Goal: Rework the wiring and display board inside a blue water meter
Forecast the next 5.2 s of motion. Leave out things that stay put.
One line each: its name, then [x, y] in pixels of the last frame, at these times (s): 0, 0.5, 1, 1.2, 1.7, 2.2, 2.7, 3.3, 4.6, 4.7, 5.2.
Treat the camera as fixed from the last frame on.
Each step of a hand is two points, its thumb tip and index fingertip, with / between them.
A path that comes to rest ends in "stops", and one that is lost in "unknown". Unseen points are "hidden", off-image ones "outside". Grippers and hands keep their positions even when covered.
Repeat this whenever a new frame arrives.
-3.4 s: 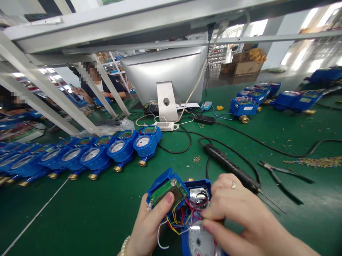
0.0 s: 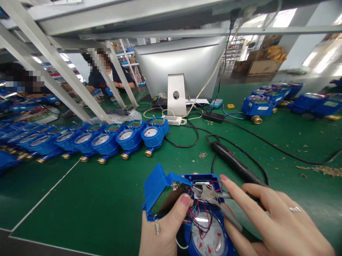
display board in blue plastic holder: [164, 193] [163, 194] [167, 193] [171, 187] stops
cutting pliers with dark handles: [216, 199] [214, 198] [220, 203] [225, 205] [219, 200] [218, 200] [218, 200] [221, 197] [216, 197] [215, 196] [291, 190]
left hand: [186, 192]/[185, 192] [187, 192]/[183, 192] [190, 195]/[187, 193] [191, 196]/[189, 196] [189, 191]/[188, 194] [189, 191]/[187, 195] [189, 191]/[189, 200] [188, 191]/[189, 201] [189, 190]/[189, 198] [189, 189]/[190, 198] [187, 189]/[185, 187]
right hand: [230, 208]/[224, 178] [227, 209]/[222, 180] [232, 212]/[220, 189] [233, 211]/[214, 194] [231, 211]/[223, 185] [233, 209]/[222, 188] [229, 211]/[218, 190] [229, 206]/[223, 178] [227, 208]/[222, 181] [226, 207]/[220, 184] [276, 185]/[276, 178]

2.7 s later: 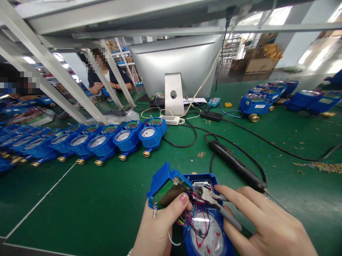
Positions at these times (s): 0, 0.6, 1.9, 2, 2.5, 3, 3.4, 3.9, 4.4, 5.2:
display board in blue plastic holder: [168, 188] [167, 187] [167, 188] [167, 188] [166, 187] [166, 187] [164, 193] [172, 192] [175, 193] [177, 192]
cutting pliers with dark handles: [215, 200] [218, 197] [213, 198] [213, 197] [288, 187] [302, 195] [315, 202] stops
left hand: [186, 192]/[187, 201] [186, 192]/[187, 201] [187, 190]/[187, 199] [186, 189]/[188, 199] [185, 190]/[183, 188] [184, 190]/[179, 180] [183, 194]/[182, 188] [191, 198]/[192, 191] [191, 202]/[190, 176] [189, 201]/[191, 177]
right hand: [227, 210]/[216, 189] [227, 206]/[221, 177] [225, 208]/[220, 180] [224, 207]/[218, 183] [274, 183]/[273, 175] unknown

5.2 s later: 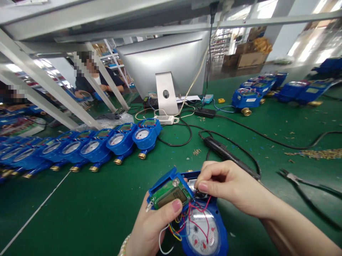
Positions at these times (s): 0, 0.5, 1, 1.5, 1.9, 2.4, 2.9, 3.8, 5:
display board in blue plastic holder: [169, 192] [169, 192] [171, 188] [163, 187] [162, 188] [161, 188] [168, 189] [165, 189] [168, 189]
left hand: [180, 200]/[183, 176] [172, 197]/[180, 179] [176, 198]/[176, 172] [176, 187]/[182, 183] [171, 187]/[178, 190] [174, 187]/[177, 189] [182, 190]/[187, 188] [174, 192]/[177, 202] [184, 203]/[187, 193]
right hand: [196, 185]/[201, 193] [193, 184]/[192, 193] [189, 190]/[189, 197] [203, 211]/[195, 193] [201, 207]/[192, 193] [199, 205]/[191, 195] [194, 192]/[193, 200] [201, 185]/[199, 190] [194, 204]/[188, 199]

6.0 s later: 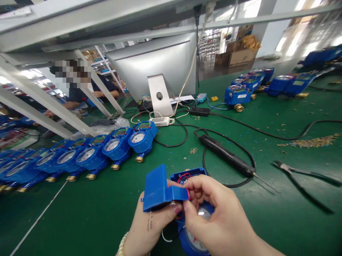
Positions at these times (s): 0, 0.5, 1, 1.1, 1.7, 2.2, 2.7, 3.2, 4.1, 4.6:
display board in blue plastic holder: [162, 190] [163, 191] [164, 191] [164, 190] [184, 198] [189, 197] [201, 203] [213, 209] [189, 181] [176, 166]
left hand: [180, 203]/[180, 192] [176, 210]/[183, 206] [179, 214]/[183, 205] [175, 207]/[182, 200] [177, 248]/[202, 225] [187, 200]/[178, 203] [195, 199]/[192, 199] [191, 201]/[189, 196] [179, 195]/[178, 198] [175, 175]/[172, 179]
right hand: [186, 203]/[180, 195] [186, 202]/[188, 202] [185, 191]/[190, 203] [186, 194]/[187, 196] [207, 208]/[193, 186] [207, 208]/[197, 195] unknown

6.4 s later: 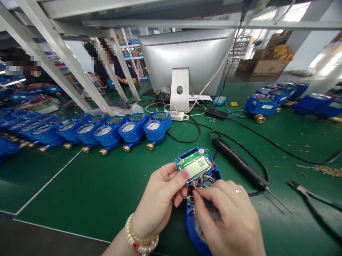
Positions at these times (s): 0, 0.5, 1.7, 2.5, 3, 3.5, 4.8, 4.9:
display board in blue plastic holder: [196, 165] [194, 165] [199, 171] [205, 178] [207, 179] [208, 179] [210, 182] [209, 182]
left hand: [191, 169]/[192, 170] [190, 169]/[191, 172] [193, 174]/[198, 171] [197, 176]/[202, 180] [204, 196]/[188, 156] [207, 194]/[195, 163] [213, 205]/[207, 165] [213, 201]/[208, 165]
right hand: [199, 194]/[198, 200] [206, 197]/[208, 192] [197, 185]/[206, 145] [197, 188]/[195, 160] [201, 191]/[199, 164] [207, 209]/[206, 150] [220, 198]/[213, 196] [219, 197]/[212, 197]

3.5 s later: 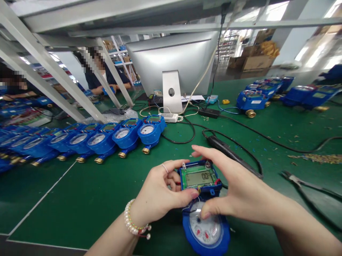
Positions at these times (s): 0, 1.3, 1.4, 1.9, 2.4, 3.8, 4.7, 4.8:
display board in blue plastic holder: [200, 178] [201, 180] [201, 180] [201, 181] [202, 180] [195, 172] [197, 173] [198, 173]
left hand: [200, 193]/[189, 163] [205, 203]/[199, 164] [205, 199]/[199, 164] [205, 202]/[199, 167] [205, 203]/[199, 166] [197, 189]/[188, 161] [198, 184]/[192, 161] [198, 184]/[192, 162]
right hand: [201, 208]/[196, 149] [212, 195]/[204, 194] [211, 195]/[203, 195] [211, 196]/[209, 196] [212, 197]/[209, 195] [202, 190]/[202, 205] [198, 189]/[196, 199] [198, 187]/[196, 198]

